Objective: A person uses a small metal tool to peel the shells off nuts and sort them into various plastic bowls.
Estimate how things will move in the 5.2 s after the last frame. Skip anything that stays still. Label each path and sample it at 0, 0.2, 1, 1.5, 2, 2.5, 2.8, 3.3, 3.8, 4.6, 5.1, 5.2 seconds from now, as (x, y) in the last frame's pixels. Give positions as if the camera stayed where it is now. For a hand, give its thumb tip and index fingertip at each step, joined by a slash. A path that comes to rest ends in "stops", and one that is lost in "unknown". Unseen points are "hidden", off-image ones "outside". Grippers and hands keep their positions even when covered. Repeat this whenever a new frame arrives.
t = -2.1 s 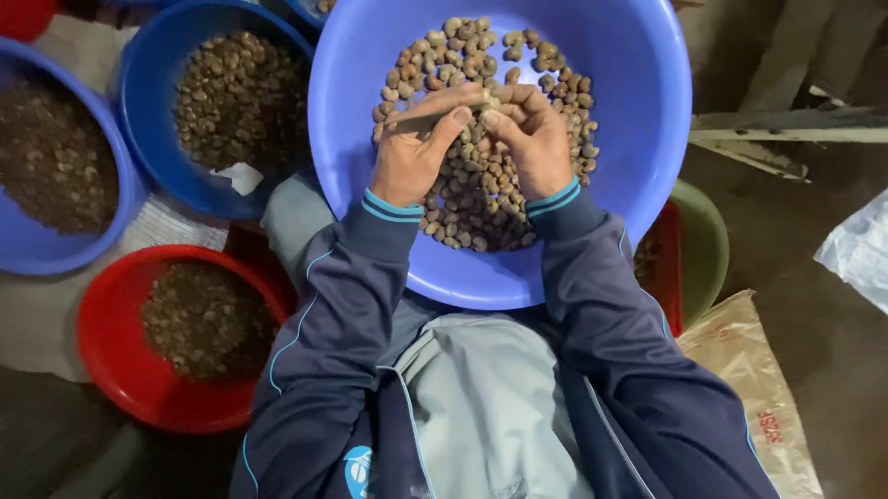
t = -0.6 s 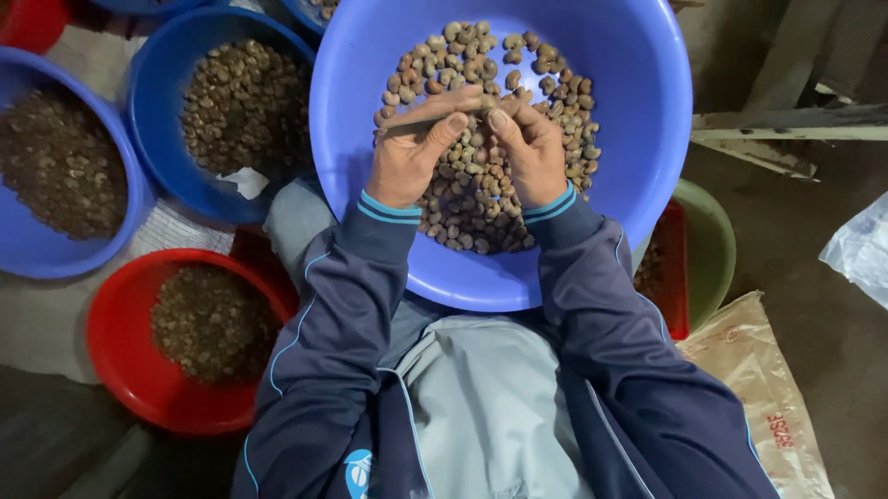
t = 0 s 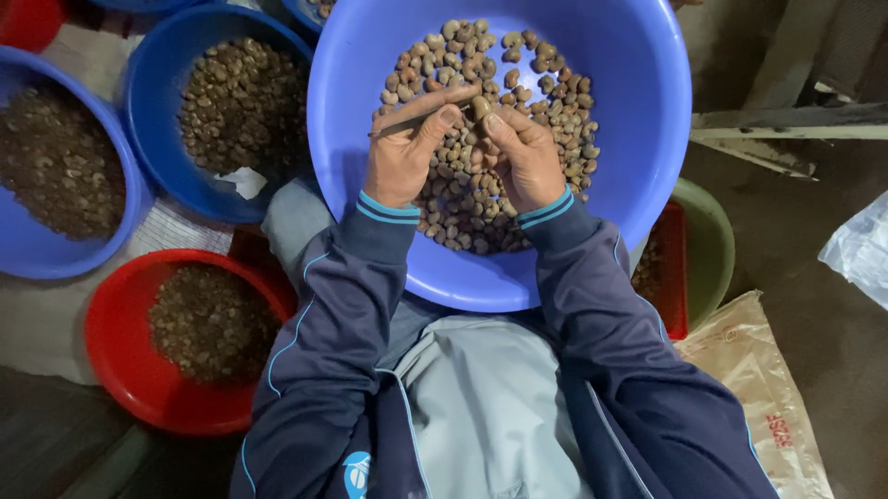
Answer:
small metal peeling knife: (422, 121) (425, 125) (427, 130) (423, 124) (392, 115) (373, 113) (361, 105) (354, 93) (358, 92) (415, 113) (423, 120) (416, 118)
cashew nut: (480, 107) (482, 109) (483, 119) (490, 131) hidden hidden hidden hidden hidden hidden hidden hidden
left hand: (457, 115)/(465, 93) (460, 124)/(467, 99) (471, 129)/(475, 110) (452, 117)/(464, 103) (417, 102)/(424, 86) (398, 101)/(399, 80) (386, 93)/(390, 73) (376, 82)/(386, 61) (381, 80)/(395, 67) (436, 105)/(450, 89) (452, 117)/(461, 104) (446, 112)/(455, 96)
right hand: (493, 123)/(480, 123) (496, 121)/(477, 117) (490, 128)/(470, 99) (493, 140)/(482, 110) (701, 242)/(709, 229) (726, 245)/(742, 232) (591, 153)/(598, 123) (450, 151)/(460, 109) (458, 55)/(445, 24) (468, 116)/(466, 98) (471, 122)/(474, 95) (469, 124)/(475, 97)

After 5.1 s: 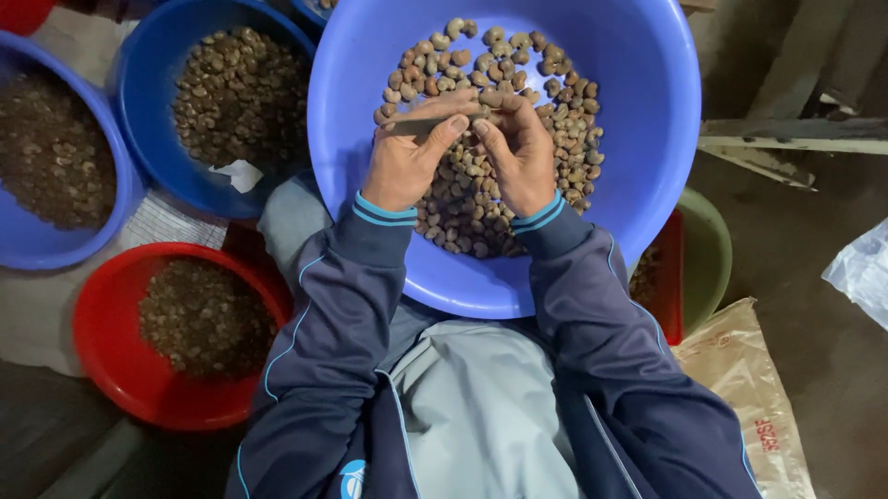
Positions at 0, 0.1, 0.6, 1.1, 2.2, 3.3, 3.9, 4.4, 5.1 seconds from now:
small metal peeling knife: (433, 125) (425, 122) (428, 123) (405, 107) (377, 99) (413, 118) (412, 120) (407, 120) (415, 125)
cashew nut: (480, 115) (478, 114) (473, 120) (544, 131) hidden hidden hidden hidden hidden
cashew nut: hidden hidden hidden hidden hidden (467, 104) (466, 110) (465, 113) (475, 121)
left hand: (463, 123)/(473, 109) (457, 117)/(467, 101) (462, 121)/(471, 102) (437, 102)/(443, 83) (402, 95)/(412, 71) (447, 114)/(457, 96) (450, 120)/(458, 100) (443, 117)/(453, 103) (452, 121)/(464, 102)
right hand: (481, 127)/(485, 99) (479, 129)/(486, 102) (477, 133)/(478, 119) (545, 143)/(543, 123) (537, 129)/(542, 106) (468, 114)/(462, 88) (476, 121)/(468, 96) (470, 126)/(468, 102) (476, 138)/(482, 98)

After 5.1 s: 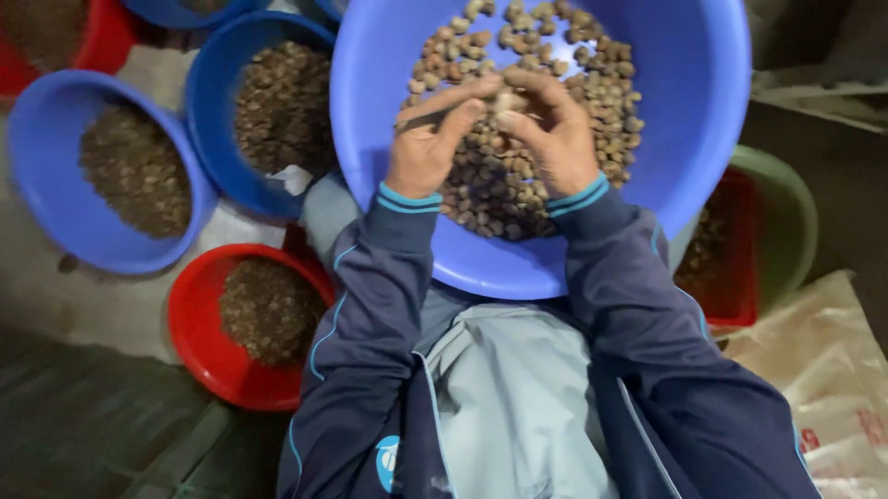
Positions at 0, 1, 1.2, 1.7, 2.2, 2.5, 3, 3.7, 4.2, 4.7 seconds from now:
small metal peeling knife: (441, 115) (440, 114) (445, 118) (443, 121) (402, 92) (403, 93) (402, 91) (405, 98) (423, 108) (427, 114)
cashew nut: (505, 104) (499, 104) (502, 96) (506, 96) (757, 168) hidden hidden hidden hidden hidden
left hand: (478, 107)/(489, 86) (478, 110)/(485, 91) (482, 115)/(492, 99) (483, 115)/(491, 93) (429, 84)/(433, 63) (427, 86)/(432, 66) (426, 84)/(427, 62) (431, 92)/(437, 72) (457, 100)/(464, 83) (465, 105)/(471, 84)
right hand: (507, 122)/(511, 79) (503, 121)/(503, 87) (514, 105)/(495, 82) (522, 104)/(495, 84) (758, 181)/(760, 164) (709, 232)/(731, 234) (589, 97)/(599, 66) (516, 54)/(527, 27) (501, 93)/(493, 61) (493, 108)/(492, 73)

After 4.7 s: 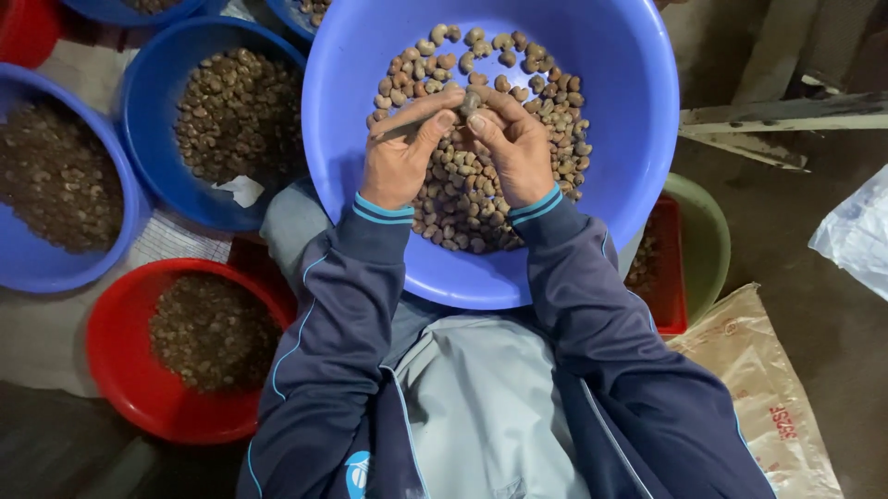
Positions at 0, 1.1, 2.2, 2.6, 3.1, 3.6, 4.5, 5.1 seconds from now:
small metal peeling knife: (415, 126) (416, 129) (418, 130) (417, 130) (402, 123) (379, 111) (351, 106) (391, 110)
cashew nut: (469, 105) (466, 113) (465, 112) (463, 108) (516, 124) hidden hidden hidden
left hand: (452, 119)/(457, 99) (455, 121)/(459, 101) (451, 119)/(463, 101) (452, 121)/(465, 102) (435, 107)/(451, 93) (404, 98)/(409, 78) (363, 92)/(376, 72) (416, 102)/(426, 87)
right hand: (476, 123)/(473, 91) (463, 134)/(469, 90) (461, 124)/(465, 100) (466, 124)/(465, 94) (518, 134)/(512, 103) (671, 239)/(680, 229) (434, 92)/(420, 62) (461, 110)/(454, 98)

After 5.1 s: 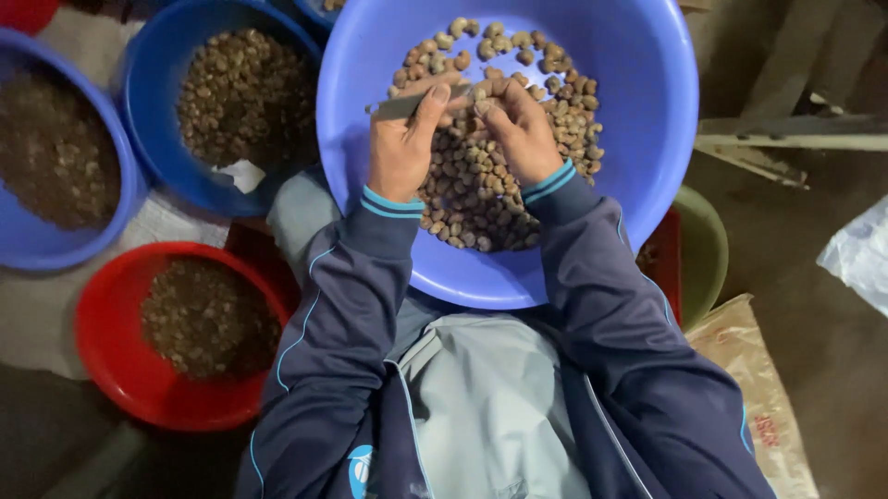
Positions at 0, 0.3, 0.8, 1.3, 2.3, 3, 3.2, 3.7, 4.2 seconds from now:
small metal peeling knife: (418, 103) (443, 118) (441, 122) stops
cashew nut: (480, 97) (490, 104) (493, 107) (497, 111) (490, 121) stops
left hand: (445, 96)/(454, 81) (475, 114)/(483, 96) (477, 121)/(488, 106) (472, 120)/(482, 101) (467, 115)/(481, 101) (479, 125)/(495, 119) (477, 125)/(492, 117) (470, 119)/(486, 105) (471, 121)/(489, 109)
right hand: (484, 106)/(478, 95) (498, 118)/(494, 89) (494, 128)/(497, 91) (503, 123)/(497, 91) (482, 131)/(498, 96) (494, 132)/(499, 101) (488, 131)/(498, 99) (478, 136)/(495, 105) (480, 129)/(492, 103)

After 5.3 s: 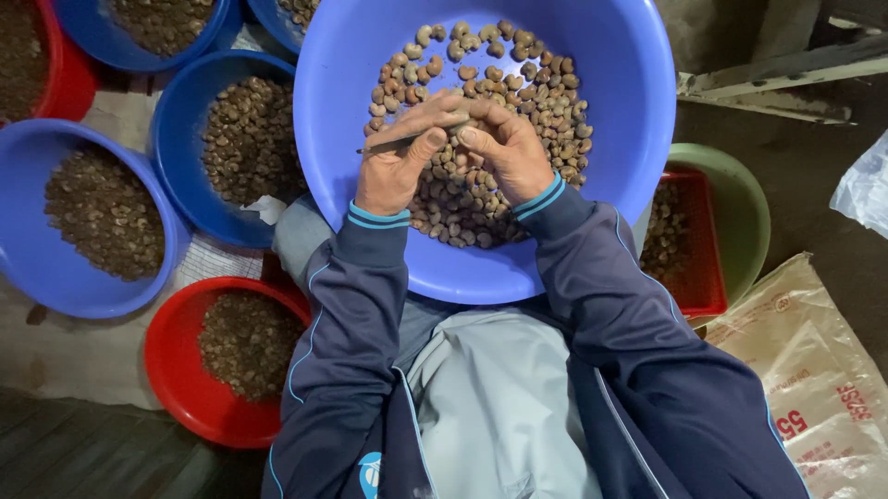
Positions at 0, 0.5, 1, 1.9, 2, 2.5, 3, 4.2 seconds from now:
small metal peeling knife: (411, 137) (407, 142) (375, 120) (304, 121) (295, 122) (297, 116) (343, 116) (378, 128)
cashew nut: (458, 125) (461, 126) (584, 139) hidden hidden hidden hidden hidden
left hand: (446, 140)/(453, 122) (447, 140)/(453, 118) (402, 108)/(409, 89) (328, 99)/(323, 76) (319, 99)/(327, 80) (318, 95)/(319, 72) (365, 100)/(371, 82) (419, 120)/(428, 104)
right hand: (466, 135)/(459, 109) (469, 137)/(457, 112) (590, 145)/(583, 126) (504, 128)/(490, 105) (439, 113)/(426, 88) (411, 120)/(402, 101) (451, 135)/(440, 120) (449, 118)/(445, 88)

